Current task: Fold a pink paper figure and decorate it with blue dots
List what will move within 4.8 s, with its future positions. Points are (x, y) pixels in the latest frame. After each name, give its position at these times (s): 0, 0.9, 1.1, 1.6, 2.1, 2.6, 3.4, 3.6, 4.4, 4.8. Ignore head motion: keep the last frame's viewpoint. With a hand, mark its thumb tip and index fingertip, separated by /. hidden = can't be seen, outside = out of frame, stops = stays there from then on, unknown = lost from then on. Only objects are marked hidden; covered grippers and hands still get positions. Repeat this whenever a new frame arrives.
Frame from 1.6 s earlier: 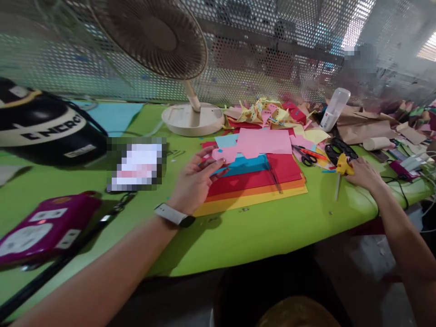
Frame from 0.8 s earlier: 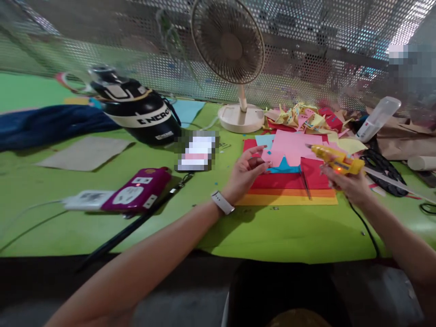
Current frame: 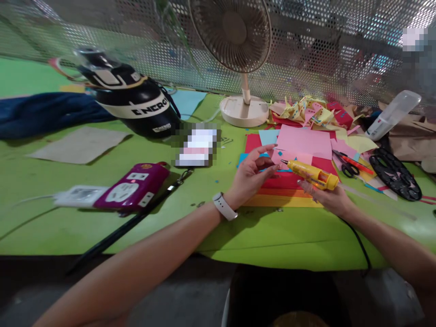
pink paper figure: (281, 159) (282, 158) (282, 158) (282, 158) (283, 158) (283, 158) (272, 150) (271, 145) stops
yellow hot glue gun: (314, 175) (313, 175) (314, 175) (313, 175) (314, 175) (314, 175) (357, 168) (398, 183) (407, 195) (407, 195)
left hand: (282, 169)/(278, 149) (281, 167)/(279, 149) (281, 167)/(279, 148) (282, 167)/(279, 148) (281, 167)/(280, 149) (281, 167)/(280, 149) (271, 158)/(264, 140) (269, 153)/(261, 137) stops
right hand: (298, 184)/(296, 182) (297, 183)/(297, 182) (298, 182)/(296, 182) (297, 183)/(296, 182) (298, 184)/(296, 181) (298, 184)/(296, 181) (347, 175)/(355, 173) (386, 188)/(397, 186) (345, 181)/(331, 175) (320, 183)/(310, 182)

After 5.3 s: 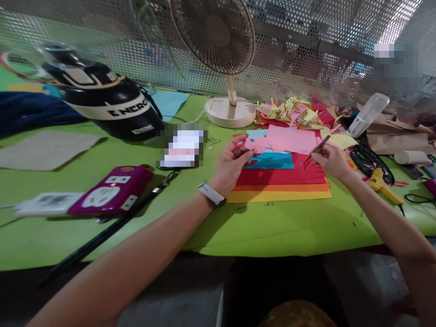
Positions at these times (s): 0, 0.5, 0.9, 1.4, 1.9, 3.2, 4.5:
pink paper figure: (258, 144) (257, 146) (256, 145) (255, 146) (256, 148) (255, 148) (264, 155)
metal tweezers: (317, 150) (307, 138) (304, 140) (303, 142) (303, 142) (305, 143) (297, 143)
left hand: (255, 151)/(247, 138) (257, 152)/(248, 139) (254, 152)/(246, 139) (253, 152)/(245, 141) (253, 153)/(247, 142) (252, 153)/(245, 143) (268, 161)/(258, 148)
right hand: (310, 155)/(310, 155) (300, 133)/(302, 141) (296, 137)/(297, 141) (295, 141)/(297, 143) (294, 142)/(296, 144) (299, 139)/(297, 145) (290, 139)/(290, 143)

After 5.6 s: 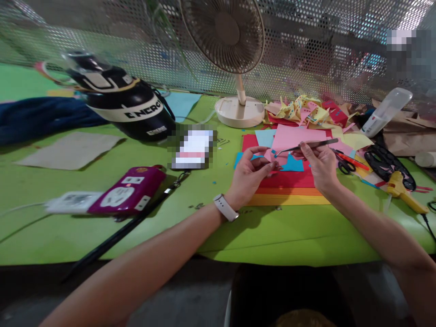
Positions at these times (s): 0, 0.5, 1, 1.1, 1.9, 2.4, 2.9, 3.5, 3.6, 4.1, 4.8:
pink paper figure: (274, 156) (274, 156) (284, 163) (284, 163) (274, 170) (278, 168) (288, 159) (288, 160) (288, 160) (288, 161) (269, 146)
metal tweezers: (309, 146) (310, 146) (307, 152) (303, 152) (295, 160) (299, 158) (306, 152) (306, 153) (306, 153) (307, 154) (341, 122)
left hand: (278, 163)/(267, 152) (278, 163)/(266, 152) (284, 171)/(276, 156) (284, 171)/(277, 156) (279, 165)/(267, 143) (280, 167)/(270, 143) (261, 146)/(262, 158) (272, 156)/(270, 161) (272, 155)/(269, 163) (267, 151)/(275, 162) (264, 147)/(257, 153)
right hand: (300, 143)/(300, 145) (300, 142)/(300, 146) (296, 152)/(292, 149) (291, 158)/(291, 152) (283, 167)/(282, 160) (286, 164)/(286, 158) (295, 156)/(293, 151) (296, 158)/(293, 153) (296, 157)/(294, 153) (295, 159)/(294, 154) (338, 113)/(324, 113)

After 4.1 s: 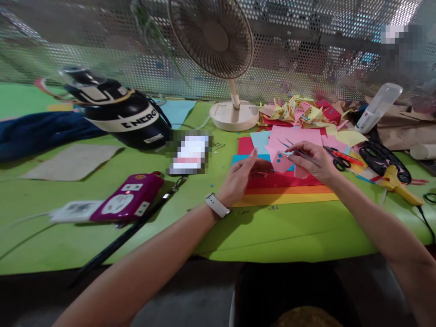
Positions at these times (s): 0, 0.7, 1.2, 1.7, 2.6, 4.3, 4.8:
pink paper figure: (282, 161) (262, 147) (260, 146) (263, 147) (266, 147) (277, 154) (277, 154)
yellow hot glue gun: (396, 183) (396, 183) (396, 183) (396, 183) (393, 182) (302, 173) (302, 173)
metal tweezers: (300, 153) (330, 119) (314, 181) (320, 206) stops
left hand: (260, 152)/(270, 163) (256, 148)/(251, 155) (253, 147)/(246, 151) (255, 148)/(250, 150) (257, 149)/(254, 151) (267, 156)/(265, 160) (268, 156)/(264, 160)
right hand: (288, 158)/(287, 154) (326, 111)/(313, 111) (310, 181)/(302, 181) (344, 163)/(338, 163) (399, 193)/(398, 186) (293, 183)/(302, 184) (290, 184)/(303, 184)

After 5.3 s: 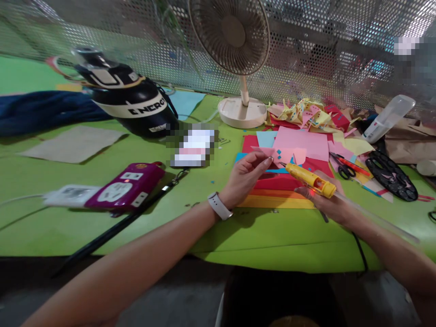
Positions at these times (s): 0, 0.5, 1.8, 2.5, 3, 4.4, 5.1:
pink paper figure: (284, 157) (285, 157) (280, 151) (272, 145) (268, 143) stops
yellow hot glue gun: (311, 180) hidden (341, 166) (392, 189) (397, 194) stops
metal tweezers: (324, 215) (324, 215) (324, 215) (324, 215) (317, 198) (311, 152) (297, 152)
left hand: (274, 159)/(270, 163) (274, 160)/(270, 163) (268, 156)/(267, 157) (263, 148)/(259, 149) (258, 146)/(255, 146) stops

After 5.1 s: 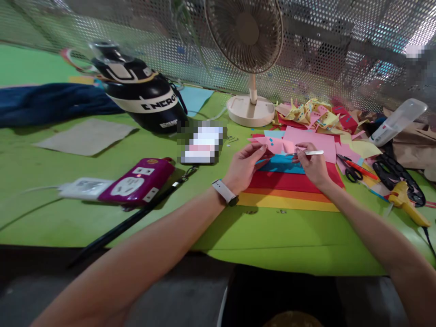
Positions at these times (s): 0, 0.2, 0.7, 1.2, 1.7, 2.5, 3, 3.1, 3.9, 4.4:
metal tweezers: (307, 153) (304, 155) (304, 156) (304, 156) (305, 156) (299, 164) (300, 164) (300, 163) (303, 167) (313, 168)
left hand: (268, 147)/(265, 148) (268, 147)/(265, 148) (268, 147)/(265, 148) (268, 147)/(266, 148) (268, 147)/(265, 148) (270, 148)/(266, 148) (270, 148)/(266, 147) (270, 147)/(267, 148) (269, 148)/(267, 148) (274, 153)/(272, 154)
right hand: (295, 149)/(296, 147) (294, 149)/(294, 149) (292, 151)/(292, 152) (290, 152)/(291, 152) (292, 152)/(293, 152) (286, 162)/(284, 160) (286, 162)/(286, 160) (288, 160)/(286, 159) (290, 162)/(287, 163) (299, 162)/(295, 160)

